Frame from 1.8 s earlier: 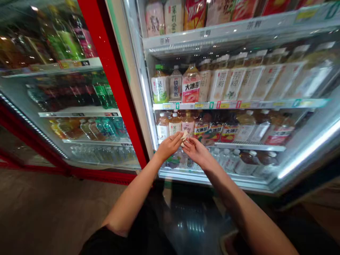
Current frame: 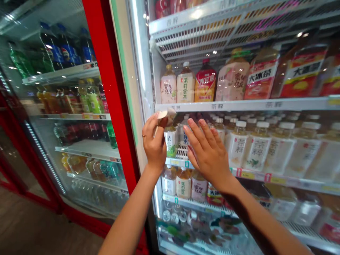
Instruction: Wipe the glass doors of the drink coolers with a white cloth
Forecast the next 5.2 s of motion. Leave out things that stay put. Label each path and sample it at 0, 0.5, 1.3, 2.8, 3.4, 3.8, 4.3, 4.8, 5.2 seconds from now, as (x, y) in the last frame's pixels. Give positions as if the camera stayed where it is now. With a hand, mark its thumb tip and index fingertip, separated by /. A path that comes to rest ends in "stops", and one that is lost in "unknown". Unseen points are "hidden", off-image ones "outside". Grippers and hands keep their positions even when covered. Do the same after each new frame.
white cloth: (166, 115) (148, 39) outside outside outside outside outside outside outside
left hand: (161, 132)/(169, 118) (139, 52)/(153, 33) outside outside outside outside outside outside outside
right hand: (190, 147)/(185, 127) (168, 36)/outside outside outside outside outside outside outside outside

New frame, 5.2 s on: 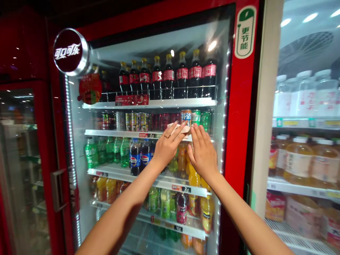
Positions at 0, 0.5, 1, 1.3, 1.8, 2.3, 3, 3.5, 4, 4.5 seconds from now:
white cloth: (183, 129) (171, 140) (135, 149) (120, 156) (88, 158) (50, 172) (51, 169) (42, 163) outside hidden
red-framed glass cooler door: (146, 152) (146, 152) (146, 152) (146, 152) (146, 152) (146, 152) (143, 167) (134, 169) (78, 173) hidden
left hand: (175, 137)/(188, 130) (167, 150)/(175, 143) (135, 157)/(140, 151) (117, 164)/(123, 158) (84, 164)/(91, 160) (45, 177)/(51, 170) (47, 172)/(55, 167) (35, 169)/(45, 165) outside unknown
right hand: (190, 144)/(194, 127) (187, 156)/(186, 142) (168, 171)/(163, 157) (137, 177)/(125, 163) (88, 178)/(78, 162) (62, 187)/(65, 178) (50, 175)/(58, 182) (12, 197)/(19, 210) unknown

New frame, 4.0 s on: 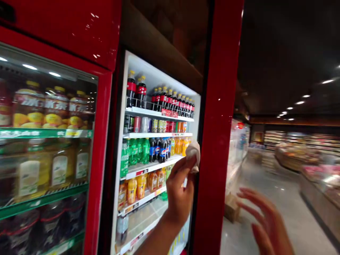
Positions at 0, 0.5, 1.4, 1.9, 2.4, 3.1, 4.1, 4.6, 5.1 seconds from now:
white cloth: (193, 154) (289, 131) outside outside outside outside outside (332, 34) (307, 45)
red-framed glass cooler door: (218, 138) (252, 158) (282, 162) (280, 154) (272, 155) (270, 155) (271, 158) (274, 158) (275, 161)
left hand: (188, 171)/(194, 156) (274, 142)/(300, 125) unknown
right hand: (244, 221)/(243, 198) outside outside outside outside outside outside outside/(338, 67) (337, 98)/(320, 79)

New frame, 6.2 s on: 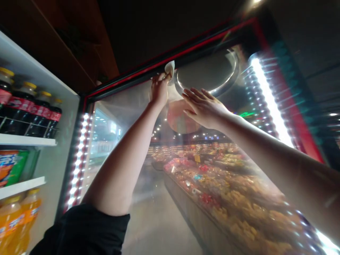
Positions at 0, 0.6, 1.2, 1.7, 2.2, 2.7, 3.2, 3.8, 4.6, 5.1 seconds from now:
white cloth: (169, 70) (166, 74) (165, 80) (162, 82) (154, 83) (147, 88) (142, 90) (137, 92) (126, 94) (120, 95)
red-framed glass cooler door: (170, 174) (170, 174) (170, 173) (170, 173) (171, 170) (168, 170) (170, 169) (169, 168) (168, 163) (169, 164)
left hand: (166, 82)/(174, 76) (164, 85)/(171, 79) (160, 88)/(168, 84) (157, 89)/(165, 85) (149, 93)/(158, 87) (142, 96)/(151, 91) (137, 99)/(146, 92) (132, 101)/(140, 95) unknown
right hand: (183, 111)/(178, 92) (171, 110)/(169, 89) (172, 110)/(172, 90) (171, 109)/(171, 89) (157, 117)/(156, 101) (157, 116)/(157, 101) (150, 118)/(150, 103) (143, 123)/(142, 108) (142, 124)/(142, 109) (140, 125)/(141, 109)

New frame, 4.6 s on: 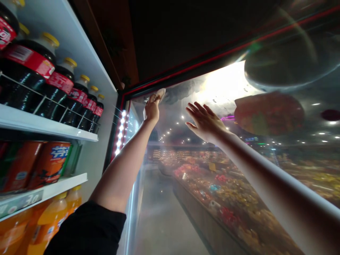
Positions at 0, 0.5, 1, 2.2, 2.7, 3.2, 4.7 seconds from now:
white cloth: (164, 91) (156, 93) (165, 89) (143, 100) (137, 98) (136, 104) (159, 108)
red-framed glass cooler door: (220, 170) (223, 171) (220, 169) (203, 167) (204, 167) (202, 168) (206, 170)
right hand: (185, 123)/(184, 107) (184, 124)/(183, 107) (183, 125)/(182, 109) (172, 132)/(171, 119) stops

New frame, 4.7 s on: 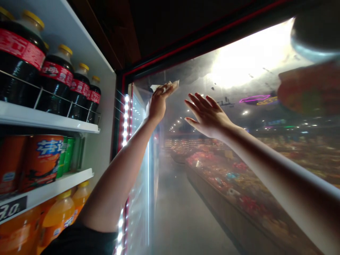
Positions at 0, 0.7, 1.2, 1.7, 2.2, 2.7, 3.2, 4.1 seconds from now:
white cloth: (166, 88) (175, 80) (177, 86) (189, 83) (189, 77) (203, 70) (204, 65) (213, 60)
red-framed glass cooler door: (236, 163) (237, 166) (240, 164) (242, 164) (241, 163) (245, 162) (248, 164) (258, 160)
left hand: (162, 96)/(174, 84) (173, 90)/(182, 79) (174, 95)/(188, 82) (190, 97)/(202, 79) (195, 92)/(203, 70) (209, 88)/(218, 63) (212, 75)/(218, 59) (225, 74)/(229, 51)
right hand: (184, 118)/(182, 99) (185, 117)/(182, 95) (212, 125)/(206, 101) (211, 127)/(207, 106) (215, 127)/(211, 103) (245, 130)/(249, 99) (249, 132)/(253, 102) (260, 127)/(271, 91)

